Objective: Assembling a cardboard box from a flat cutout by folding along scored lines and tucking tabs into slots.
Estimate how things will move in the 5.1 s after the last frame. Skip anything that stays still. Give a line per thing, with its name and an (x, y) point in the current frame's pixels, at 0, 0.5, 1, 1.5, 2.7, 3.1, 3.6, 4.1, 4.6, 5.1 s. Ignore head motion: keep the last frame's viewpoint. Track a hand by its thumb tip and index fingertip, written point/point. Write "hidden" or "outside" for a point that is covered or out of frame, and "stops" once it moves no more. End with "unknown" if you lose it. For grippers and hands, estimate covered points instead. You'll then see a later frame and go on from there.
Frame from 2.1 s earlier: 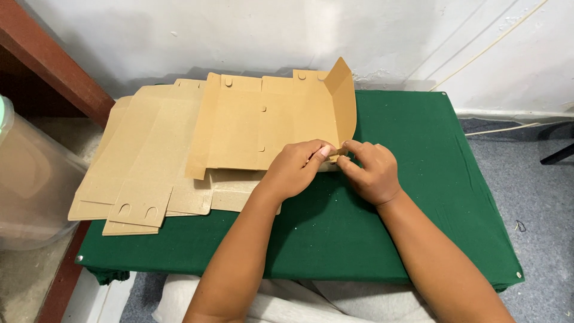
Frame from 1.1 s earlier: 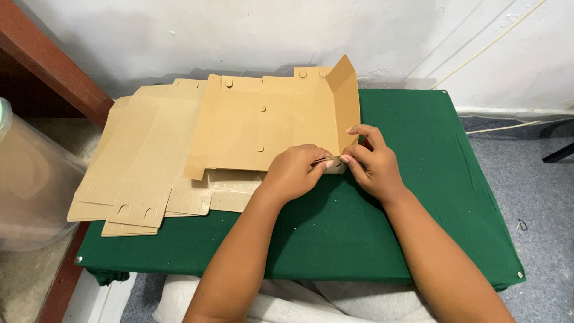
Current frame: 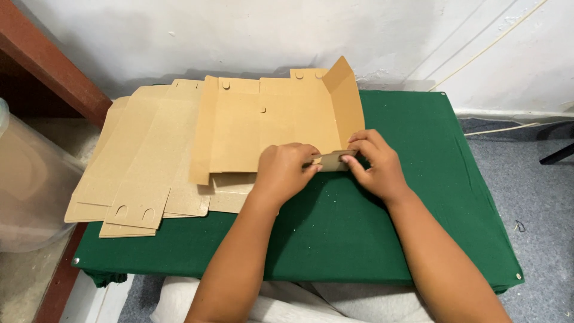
brown cardboard box cutout: (278, 121) (283, 121) (286, 118) (290, 111) (312, 109) (305, 110) (301, 105) (323, 108) (321, 106) (335, 109)
left hand: (316, 166)/(316, 155) (291, 169)/(295, 162) (274, 164)/(275, 161) (299, 155)/(301, 154) (297, 133)/(278, 87) (273, 111)/(225, 86) (267, 112)/(228, 103) (292, 134)/(279, 113) (293, 130)/(274, 115) (306, 133)/(290, 116)
right hand: (343, 155)/(348, 153) (341, 157)/(341, 143) (337, 158)/(335, 157) (332, 162)/(330, 162) (329, 159)/(327, 164) (327, 162)/(327, 165) (326, 162)/(323, 165) (328, 161)/(325, 164) (331, 160)/(328, 161) (337, 158)/(330, 158)

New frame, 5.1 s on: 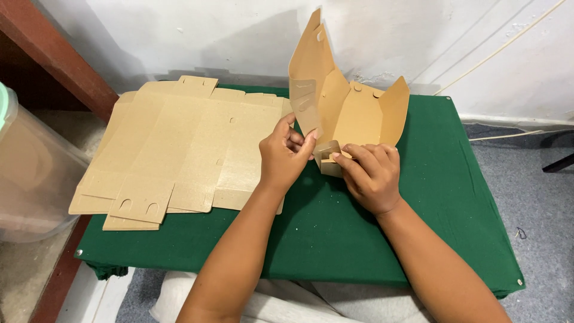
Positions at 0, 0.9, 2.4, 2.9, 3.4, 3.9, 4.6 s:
brown cardboard box cutout: (343, 109) (336, 105) (334, 106) (332, 104) (332, 106) (338, 105) (337, 106)
left hand: (312, 133)/(298, 115) (305, 140)/(305, 135) (327, 140)/(328, 143) (333, 140)/(334, 143) (331, 141)/(332, 144) stops

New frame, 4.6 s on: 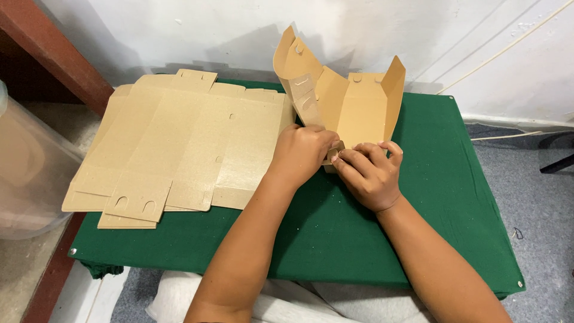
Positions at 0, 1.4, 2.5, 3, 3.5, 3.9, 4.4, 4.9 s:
brown cardboard box cutout: (341, 104) (348, 102) (324, 107) stops
left hand: (332, 139)/(336, 146) (335, 135)/(344, 130) (287, 144)/(288, 144) (302, 143)/(302, 142) (315, 148)/(315, 148) (318, 151)/(318, 150) stops
right hand: (337, 157)/(338, 164) (342, 150)/(343, 156) (349, 153)/(344, 155) (337, 154)/(335, 160) (330, 160)/(331, 162) (329, 163)/(329, 164) (329, 160)/(329, 161) (328, 157)/(330, 159)

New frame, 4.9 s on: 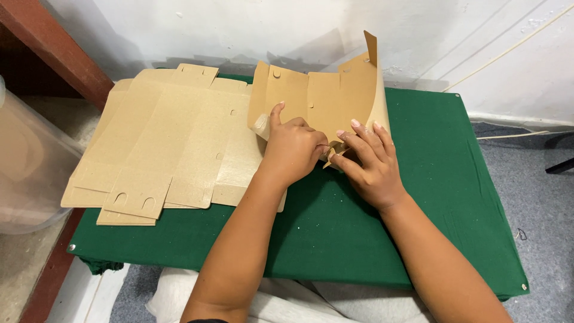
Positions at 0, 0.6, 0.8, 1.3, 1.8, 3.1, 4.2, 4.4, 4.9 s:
brown cardboard box cutout: (324, 105) (324, 104) (323, 104) (326, 105) (328, 107) (327, 107) (347, 102) (365, 96) (351, 99)
left hand: (323, 148)/(321, 148) (325, 148)/(324, 148) (322, 148)/(323, 145) (321, 148)/(324, 145) (324, 150)/(327, 148) (319, 155)/(322, 153) (356, 165)/(372, 150) (338, 161)/(353, 161) (272, 105)/(287, 115)
right hand: (331, 155)/(333, 157) (328, 150)/(330, 155) (331, 153)/(328, 150) (329, 156)/(364, 117) (331, 151)/(366, 115) (390, 137)/(380, 119) (418, 113)/(414, 94) (458, 120)/(431, 96) (446, 121)/(444, 103)

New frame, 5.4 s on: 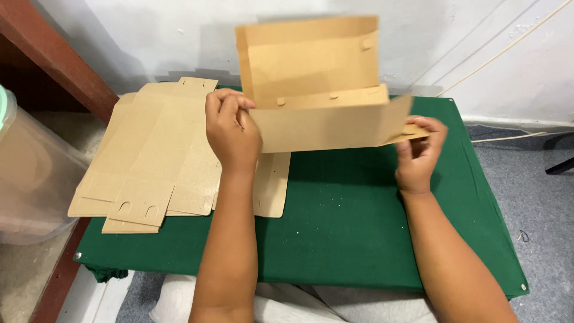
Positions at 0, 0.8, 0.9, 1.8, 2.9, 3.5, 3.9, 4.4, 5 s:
brown cardboard box cutout: (323, 99) (274, 104) (277, 103) (287, 104) (323, 109) (352, 99) (354, 98) (354, 98) (355, 93)
left hand: (235, 104)/(251, 112) (327, 133)/(322, 121) (331, 139)/(327, 124) (338, 144)/(332, 138) (318, 134)/(309, 135) (324, 149)/(320, 147) (320, 144)/(319, 143) (320, 142)/(323, 135) (321, 144)/(318, 146)
right hand: (402, 143)/(421, 125) (350, 155)/(350, 153) (354, 152)/(352, 151) (352, 150)/(349, 148) (330, 196)/(325, 190) (331, 177)/(330, 175) (335, 173)/(333, 174) (336, 166)/(336, 166) (342, 157)/(343, 160)

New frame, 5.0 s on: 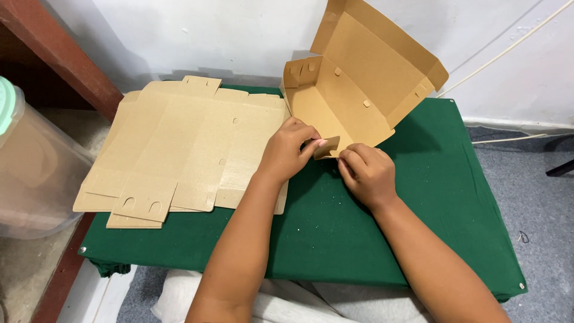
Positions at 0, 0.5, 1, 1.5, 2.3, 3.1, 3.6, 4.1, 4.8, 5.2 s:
left hand: (321, 142)/(318, 143) (311, 135)/(311, 131) (318, 134)/(315, 129) (325, 137)/(324, 137) (323, 135)/(322, 138) (325, 138)/(323, 138) (321, 138)/(325, 140) (321, 137)/(324, 140) (324, 136)/(334, 130) (323, 135)/(333, 133)
right hand: (341, 155)/(342, 158) (347, 151)/(351, 158) (349, 150)/(350, 156) (348, 150)/(350, 153) (349, 144)/(350, 147) (346, 146)/(351, 149) (343, 147)/(347, 152) (344, 147)/(347, 150) (342, 147)/(346, 154) (338, 149)/(341, 153)

